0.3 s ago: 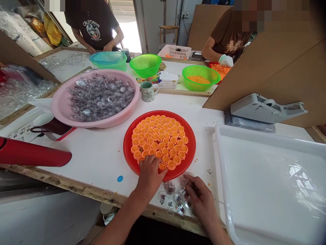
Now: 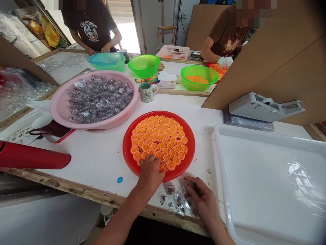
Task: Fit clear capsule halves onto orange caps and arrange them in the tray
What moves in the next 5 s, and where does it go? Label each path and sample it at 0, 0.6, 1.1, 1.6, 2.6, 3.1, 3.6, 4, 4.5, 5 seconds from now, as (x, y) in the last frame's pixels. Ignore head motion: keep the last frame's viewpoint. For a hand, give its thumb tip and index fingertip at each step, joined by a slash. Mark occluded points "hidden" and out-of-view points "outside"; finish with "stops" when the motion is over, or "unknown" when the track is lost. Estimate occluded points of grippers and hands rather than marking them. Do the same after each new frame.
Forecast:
orange cap: (162, 167) (162, 167) (165, 170) (164, 174) (174, 179) (176, 171) (175, 178) (178, 180) (230, 174) (243, 196)
clear capsule half: (186, 182) (189, 180) (173, 174) (173, 169) (175, 180) (177, 175) (176, 181) (180, 182) (234, 177) (246, 198)
left hand: (161, 169)/(163, 166) (163, 169)/(166, 170) (171, 168)/(171, 163) (168, 170)/(171, 167) (175, 172)/(182, 172) (177, 177)/(177, 170) (176, 184)/(177, 176) (177, 184)/(179, 173) (167, 174)/(169, 179) (162, 204)/(169, 196)
right hand: (186, 185)/(184, 180) (188, 182)/(186, 175) (170, 174)/(169, 170) (176, 169)/(174, 163) (181, 179)/(175, 178) (180, 179)/(180, 178) (181, 183)/(180, 186) (185, 185)/(183, 176) (231, 180)/(231, 178) unknown

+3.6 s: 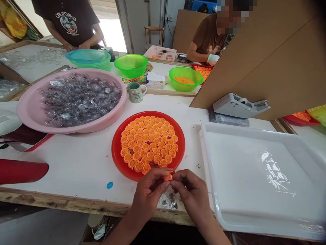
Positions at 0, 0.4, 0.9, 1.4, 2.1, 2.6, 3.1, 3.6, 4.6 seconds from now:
orange cap: (168, 176) (171, 178) (217, 167) (230, 185) stops
orange cap: hidden (163, 164) (163, 164) (163, 164) (163, 164) (163, 164) (154, 173) (158, 170) (164, 175)
clear capsule half: (169, 179) (173, 179) (220, 169) (233, 186) stops
clear capsule half: hidden hidden hidden hidden (175, 190) (179, 187) (164, 185) (166, 180) (168, 177)
left hand: (169, 182)/(170, 174) (170, 182)/(171, 171) (160, 173)/(162, 177) (156, 204)/(163, 195) (158, 169)/(164, 165) (160, 166)/(165, 164) (155, 176)/(158, 169) (160, 175)/(163, 167) (166, 174)/(170, 166)
right hand: (174, 180)/(173, 183) (178, 182)/(175, 173) (218, 172)/(218, 170) unknown

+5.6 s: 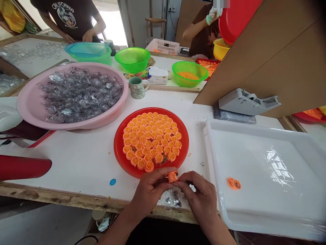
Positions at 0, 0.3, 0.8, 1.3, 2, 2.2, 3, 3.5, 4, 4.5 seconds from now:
orange cap: (172, 177) (172, 178) (174, 177) (185, 174) (196, 179) (197, 179) (224, 175) stops
orange cap: (149, 166) (149, 166) (149, 166) (149, 166) (149, 166) (149, 166) (153, 168) (156, 167) (164, 171) (173, 178)
clear capsule half: (174, 178) (174, 180) (176, 180) (185, 178) (197, 183) (198, 182) (224, 175) stops
left hand: (173, 183)/(176, 166) (173, 185)/(175, 172) (174, 183)/(174, 171) (187, 180)/(188, 172) (199, 188)/(200, 181) (193, 185)/(197, 178) (149, 166)/(156, 167) (158, 169)/(159, 163) (168, 178)/(167, 169) (176, 184)/(172, 171)
right hand: (176, 179)/(178, 183) (177, 181)/(177, 186) (178, 179)/(179, 178) (191, 180)/(190, 177) (199, 183)/(195, 179) (203, 183)/(201, 177) (195, 182)/(187, 177) (191, 183)/(186, 183) (185, 181)/(184, 177) (185, 181)/(188, 178)

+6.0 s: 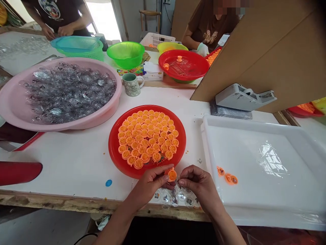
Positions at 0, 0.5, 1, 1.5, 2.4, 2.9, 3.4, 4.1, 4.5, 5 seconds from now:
orange cap: (172, 176) (177, 180) (178, 183) (177, 180) (176, 176) (222, 157) stops
orange cap: (157, 157) (157, 157) (157, 157) (157, 157) (157, 157) (158, 157) (161, 167) (156, 161) (155, 156) (155, 159)
clear capsule half: (179, 180) (178, 182) (179, 185) (179, 180) (178, 180) (225, 158) stops
left hand: (173, 176)/(176, 167) (179, 186)/(181, 175) (180, 189)/(183, 178) (178, 186)/(178, 174) (172, 178)/(173, 171) (160, 157)/(157, 154) (161, 169)/(164, 162) (158, 163)/(157, 155) (156, 160)/(156, 152) (156, 163)/(157, 153)
right hand: (178, 181)/(182, 178) (179, 181)/(183, 181) (182, 184)/(185, 189) (181, 181)/(178, 171) (185, 178)/(184, 173) (225, 157)/(224, 157) (180, 183)/(175, 184) (182, 182)/(178, 186) (180, 174)/(182, 179) (173, 180)/(165, 178)

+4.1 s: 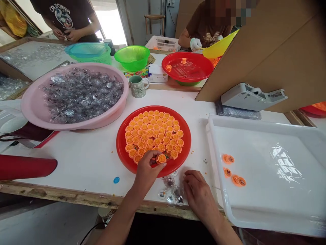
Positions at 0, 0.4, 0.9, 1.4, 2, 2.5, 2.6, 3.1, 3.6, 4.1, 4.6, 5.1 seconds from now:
orange cap: (161, 159) (160, 155) (160, 158) (161, 155) (162, 156) (165, 162) (167, 163) (168, 164) (169, 165) (169, 163) (179, 166) (230, 148)
clear capsule half: hidden hidden hidden (183, 175) (179, 173) (180, 174) (178, 172) (171, 167) (170, 168) (171, 166) (180, 169) (232, 148)
left hand: (164, 162)/(162, 154) (162, 158)/(162, 150) (162, 161)/(162, 151) (162, 159)/(164, 151) (166, 159)/(163, 151) (168, 164)/(166, 157) (169, 166)/(168, 157) (168, 163)/(174, 161) (170, 168)/(172, 160) (168, 167)/(169, 158) (181, 168)/(181, 163) (188, 177)/(191, 178)
right hand: (187, 181)/(184, 185) (186, 173)/(188, 178) (178, 179)/(170, 176) (187, 174)/(184, 173) (182, 170)/(182, 167) (180, 171)/(182, 169) (180, 169)/(182, 168) (170, 166)/(173, 165) (171, 165)/(173, 166) (172, 166)/(171, 159) (181, 168)/(181, 166) (235, 143)/(234, 145)

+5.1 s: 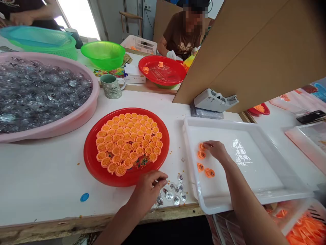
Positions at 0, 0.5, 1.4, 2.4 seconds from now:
left hand: (166, 181)/(169, 180) (161, 193)/(164, 194) (150, 206)/(152, 204) (144, 208)/(151, 203)
right hand: (205, 142)/(205, 144) (176, 153)/(171, 150) (173, 156)/(170, 155) (142, 165)/(139, 169)

